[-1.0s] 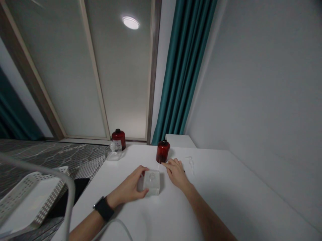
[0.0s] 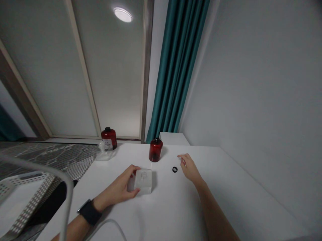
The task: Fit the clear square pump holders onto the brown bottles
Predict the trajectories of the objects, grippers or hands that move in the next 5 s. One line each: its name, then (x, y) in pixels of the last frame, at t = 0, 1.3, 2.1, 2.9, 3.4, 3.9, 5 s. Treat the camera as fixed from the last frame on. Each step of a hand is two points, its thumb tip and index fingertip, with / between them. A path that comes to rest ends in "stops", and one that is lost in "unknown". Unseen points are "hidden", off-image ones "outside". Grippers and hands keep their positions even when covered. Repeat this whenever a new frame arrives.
clear pump head: hidden (171, 157) (163, 153) (146, 167) (145, 171) stops
right hand: (182, 161)/(177, 157) (171, 157)/(173, 158) (163, 155)/(163, 151) (148, 172)/(145, 167) (147, 177)/(143, 172) (146, 177)/(144, 173) (146, 177)/(148, 158)

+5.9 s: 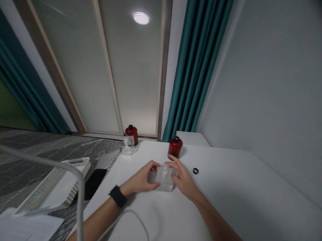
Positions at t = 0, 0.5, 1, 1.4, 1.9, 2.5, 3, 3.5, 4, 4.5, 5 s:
right hand: (170, 175)/(168, 156) (169, 174)/(168, 156) (168, 173)/(168, 157) (166, 174)/(166, 158) (165, 175)/(165, 158) (165, 174)/(165, 160) (164, 173)/(165, 161) (164, 173)/(165, 160) (166, 174)/(166, 161) (166, 173)/(163, 162) (167, 171)/(164, 167)

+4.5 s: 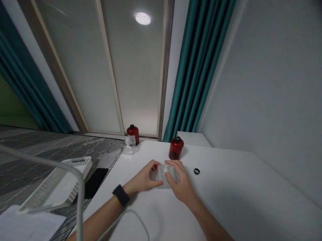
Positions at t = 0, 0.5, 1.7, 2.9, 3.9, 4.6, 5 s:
clear square bottle: (164, 177) (165, 178) (165, 177) (157, 163) (158, 161) stops
clear pump head: (167, 167) (166, 167) (166, 166) (157, 154) (158, 152) stops
left hand: (161, 183)/(162, 168) (162, 183)/(163, 166) (161, 182)/(163, 166) (152, 168)/(153, 153) (153, 164)/(153, 155) (153, 164)/(155, 162) (153, 168)/(160, 163)
right hand: (167, 173)/(165, 162) (168, 171)/(166, 167) (168, 179)/(168, 159) (168, 178)/(163, 164) (168, 178)/(162, 165) (180, 149)/(187, 142) (175, 148)/(184, 138)

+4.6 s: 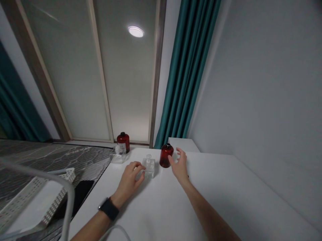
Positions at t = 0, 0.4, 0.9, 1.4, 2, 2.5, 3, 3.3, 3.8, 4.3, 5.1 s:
clear square bottle: (149, 167) (148, 167) (148, 161) (148, 158) stops
clear pump head: (149, 159) (148, 159) (148, 154) stops
brown bottle: (166, 156) (166, 156) (166, 170) (163, 176) (160, 177) (157, 176) (158, 176) (158, 178) (157, 178) (161, 177) (161, 176)
black bottle cap: (186, 177) (186, 177) (186, 177) (186, 177) (186, 177) (186, 177) (187, 176) (182, 172) (170, 162) (159, 163) (162, 163)
left hand: (143, 172)/(146, 171) (143, 176)/(150, 171) (142, 174)/(150, 164) (155, 174)/(156, 161) (160, 181)/(160, 161) (157, 180)/(156, 162) (158, 180)/(156, 162) (153, 174)/(153, 160) (152, 178)/(157, 172) (153, 180)/(161, 171) (154, 180)/(162, 170)
right hand: (170, 156)/(176, 149) (165, 156)/(174, 144) (167, 169)/(171, 156) (164, 181)/(167, 162) (179, 177)/(172, 163) (190, 178)/(182, 170) (184, 178)/(182, 176) (177, 173)/(173, 174) (172, 161)/(172, 162) (164, 164)/(161, 162) (166, 168)/(163, 162)

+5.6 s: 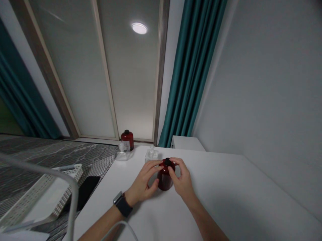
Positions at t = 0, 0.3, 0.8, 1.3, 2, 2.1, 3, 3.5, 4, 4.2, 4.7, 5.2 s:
black bottle cap: (167, 161) (167, 161) (167, 162) (168, 161) (167, 162) (167, 162) (163, 167) (159, 172) (158, 171) (157, 171) (158, 173) (166, 162)
left hand: (158, 178)/(165, 168) (158, 178)/(166, 168) (158, 178)/(166, 168) (159, 179)/(165, 168) (158, 179)/(166, 168) (158, 179)/(166, 168) (160, 174)/(161, 167) (161, 172)/(158, 171) (160, 173)/(159, 169) (159, 172)/(156, 172) (160, 173)/(157, 173) (162, 177)/(164, 164)
right hand: (170, 167)/(169, 161) (170, 167)/(170, 161) (171, 168)/(170, 159) (171, 168)/(170, 158) (170, 168)/(170, 158) (171, 168)/(170, 158) (161, 178)/(168, 159) (158, 182)/(164, 160) (159, 186)/(165, 158) (158, 187)/(164, 158) (159, 190)/(164, 159) (165, 175)/(167, 160)

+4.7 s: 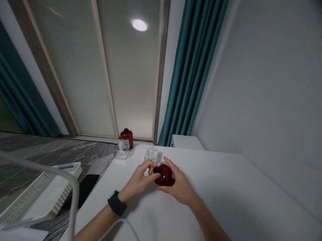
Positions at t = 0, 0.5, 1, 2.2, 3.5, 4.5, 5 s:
clear square bottle: (151, 155) (151, 155) (151, 155) (151, 155) hidden (172, 172) (173, 172)
clear pump head: (151, 148) (151, 148) (151, 148) (151, 148) hidden (173, 162) (174, 163)
brown bottle: (165, 175) (166, 178) (167, 173) (147, 172) (138, 165) (143, 158) (144, 158)
black bottle cap: (157, 172) (165, 161) (169, 159) (148, 158) (138, 153) (143, 146) (143, 146)
left hand: (159, 172)/(157, 171) (161, 176)/(163, 163) (156, 170)/(159, 165) (146, 173)/(149, 157) (138, 166)/(138, 150) (139, 162)/(135, 149) (155, 182)/(159, 167)
right hand: (158, 189)/(163, 158) (164, 174)/(166, 159) (168, 170)/(170, 158) (167, 170)/(164, 162) unknown

